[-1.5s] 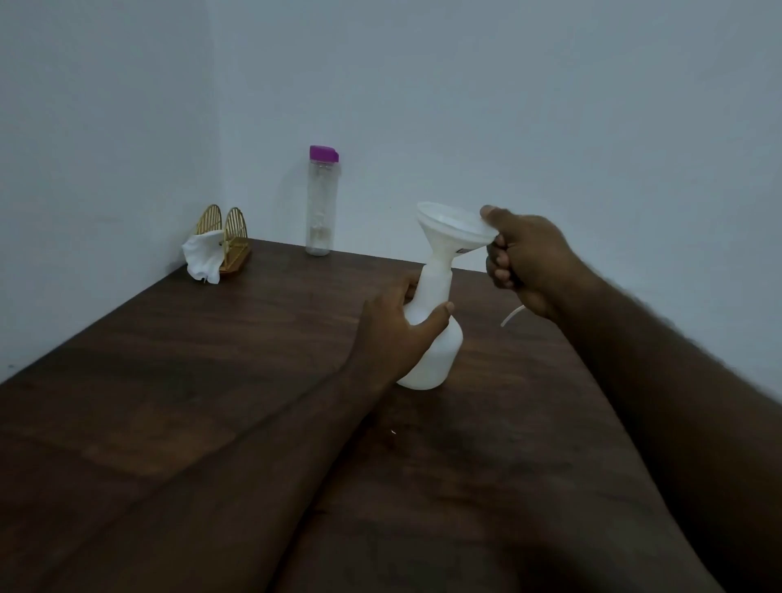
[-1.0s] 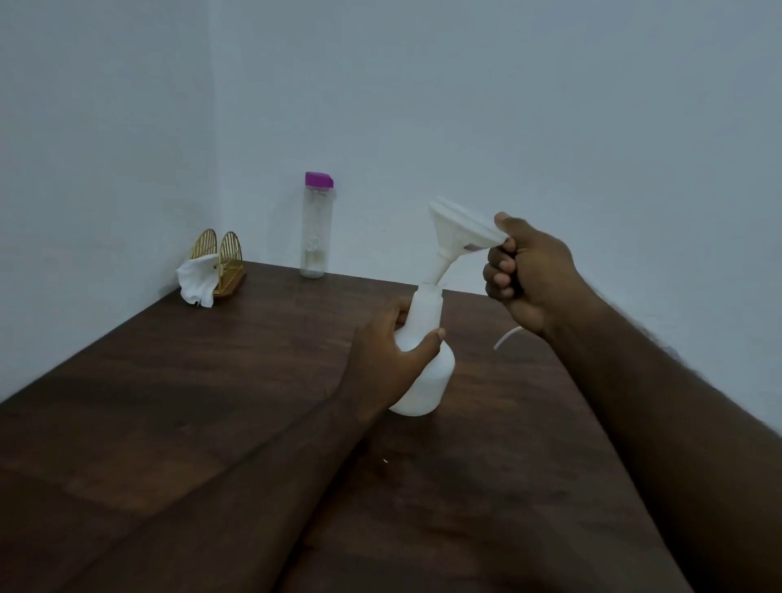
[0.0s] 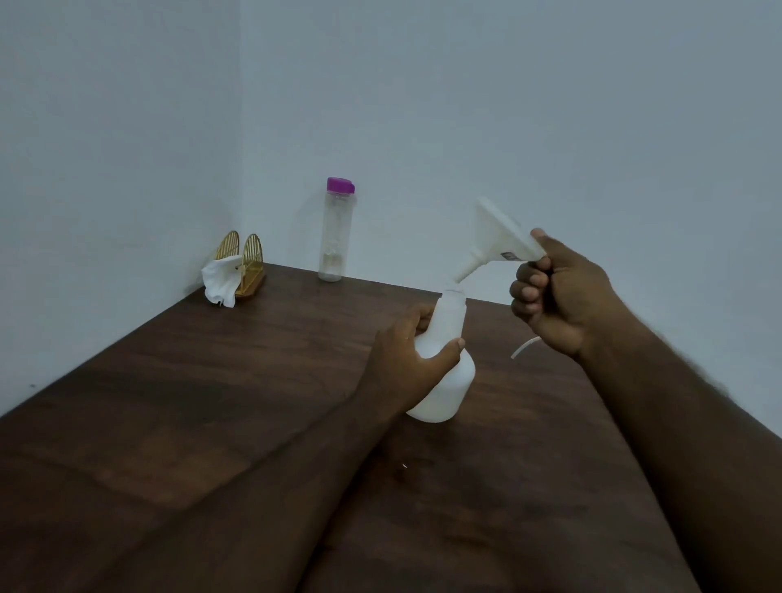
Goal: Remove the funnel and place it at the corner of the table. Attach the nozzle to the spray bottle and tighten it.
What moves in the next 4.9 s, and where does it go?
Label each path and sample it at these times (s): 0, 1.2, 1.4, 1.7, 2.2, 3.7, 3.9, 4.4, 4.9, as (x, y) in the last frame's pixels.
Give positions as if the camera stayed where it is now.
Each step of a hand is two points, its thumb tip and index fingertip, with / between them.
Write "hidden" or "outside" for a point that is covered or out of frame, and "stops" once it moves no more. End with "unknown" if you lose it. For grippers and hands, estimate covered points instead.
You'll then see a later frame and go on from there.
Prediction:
white plastic funnel: (501, 238) (325, 251) (322, 296) (336, 272) (348, 280) (377, 279) stops
white trigger spray nozzle with tube: (524, 346) (524, 346) (524, 346) (524, 346) (524, 346) (524, 346) (524, 346) (524, 346) (664, 421)
left hand: (462, 338)/(439, 303) (300, 323)/(298, 320) (300, 325)/(296, 325) (296, 314)/(290, 320) (300, 311)/(292, 310) (286, 300)/(289, 301) (341, 301)/(344, 311) (620, 413)/(605, 387) (597, 406)/(583, 399)
right hand: (526, 236)/(542, 268) (327, 263)/(313, 287) (325, 287)/(328, 310) (348, 260)/(348, 266) (357, 284)/(356, 280) (298, 318)/(302, 319) (359, 321)/(357, 330) (612, 385)/(615, 383) (644, 426)/(643, 408)

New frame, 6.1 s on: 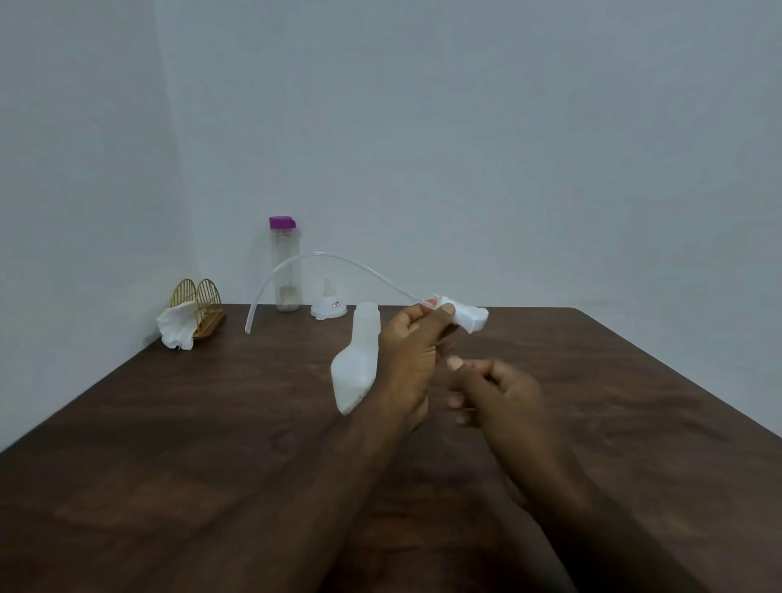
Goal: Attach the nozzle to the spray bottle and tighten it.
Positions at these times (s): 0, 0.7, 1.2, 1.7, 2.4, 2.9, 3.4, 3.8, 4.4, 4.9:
white trigger spray nozzle with tube: (459, 314) (478, 302) (520, 267) (496, 278) (493, 286) (484, 233) (516, 203) (527, 213) (529, 229) (529, 217)
left hand: (451, 309)/(447, 309) (435, 326)/(432, 324) (304, 328)/(334, 354) (327, 354)/(325, 345) (325, 350)/(320, 339) (280, 332)/(327, 352) (353, 369)/(337, 358) stops
right hand: (449, 362)/(445, 374) (465, 303)/(448, 304) (508, 284)/(491, 278) (483, 289)/(471, 300) (477, 295)/(468, 308) (466, 228)/(456, 245) (513, 181)/(509, 199) (525, 196)/(522, 213) (531, 210)/(526, 231) (518, 216)/(514, 236)

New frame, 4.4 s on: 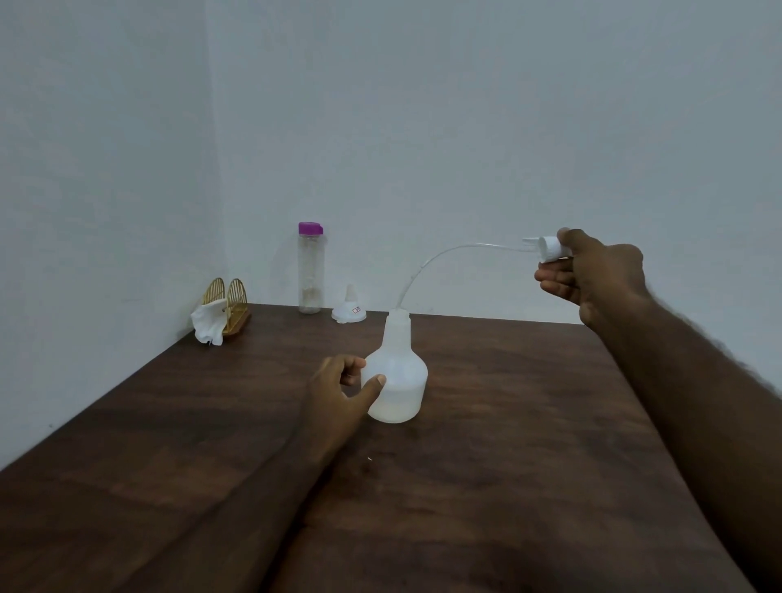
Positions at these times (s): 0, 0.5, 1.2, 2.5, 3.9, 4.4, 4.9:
white trigger spray nozzle with tube: (551, 248) (549, 237) (386, 251) (393, 282) (379, 291) (391, 289) (390, 288)
left hand: (382, 374)/(365, 364) (382, 376)/(365, 364) (387, 377)/(364, 356) (352, 363)/(356, 352) (418, 349)/(406, 339) (414, 350)/(384, 319) (411, 348)/(367, 298)
right hand: (562, 233)/(556, 252) (548, 238)/(544, 256) (385, 262)/(401, 275) (386, 299)/(406, 313) (382, 304)/(376, 314) (392, 313)/(380, 314) (390, 324)/(383, 313)

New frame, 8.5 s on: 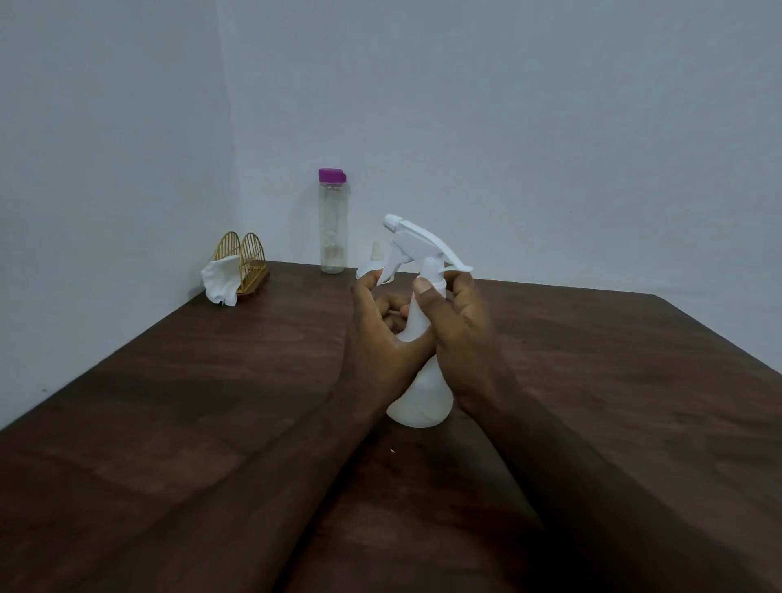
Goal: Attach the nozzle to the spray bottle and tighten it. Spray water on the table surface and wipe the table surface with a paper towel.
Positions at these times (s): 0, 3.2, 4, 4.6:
white trigger spray nozzle with tube: (422, 245) (453, 258) (463, 279) (538, 378)
translucent white spray bottle: (423, 381) (433, 391) (434, 433) outside
left hand: (448, 318)/(387, 265) (420, 350)/(431, 344) (405, 367)/(416, 367) (433, 454)/(414, 465)
right hand: (415, 277)/(415, 273) (419, 295)/(450, 282) (423, 336)/(440, 318) (482, 454)/(494, 448)

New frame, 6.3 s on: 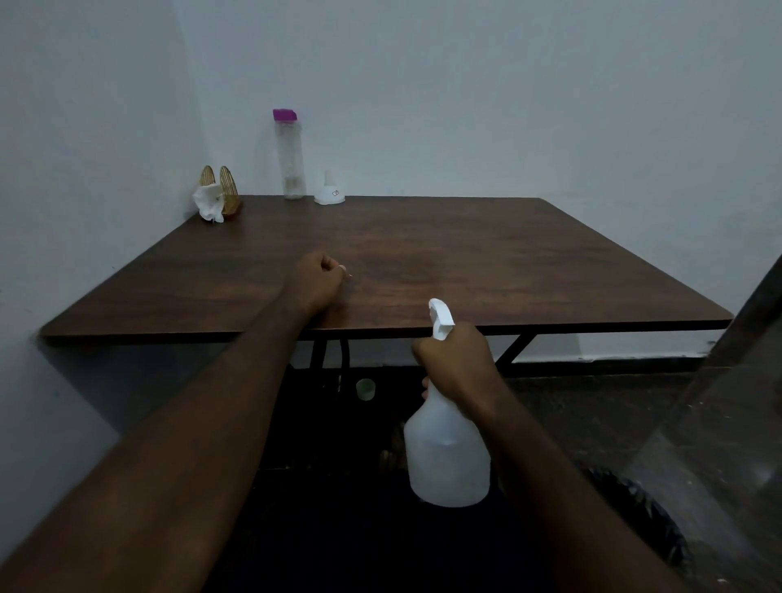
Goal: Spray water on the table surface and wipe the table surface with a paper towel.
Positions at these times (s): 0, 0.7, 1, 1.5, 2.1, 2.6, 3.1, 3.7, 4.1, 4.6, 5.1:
white trigger spray nozzle with tube: (441, 319) (443, 313) (445, 315) (443, 309) (445, 314) (449, 316) (458, 314) (464, 314) (462, 313) (454, 321) (457, 325)
right hand: (422, 351)/(425, 356) (421, 340)/(429, 348) (427, 338)/(444, 346) (426, 336)/(443, 344) (426, 344)/(432, 351) (425, 345)/(434, 352) (431, 347)/(437, 351) (438, 345)/(445, 352) (438, 346)/(443, 352) (432, 353)/(435, 356) (436, 357)/(436, 362)

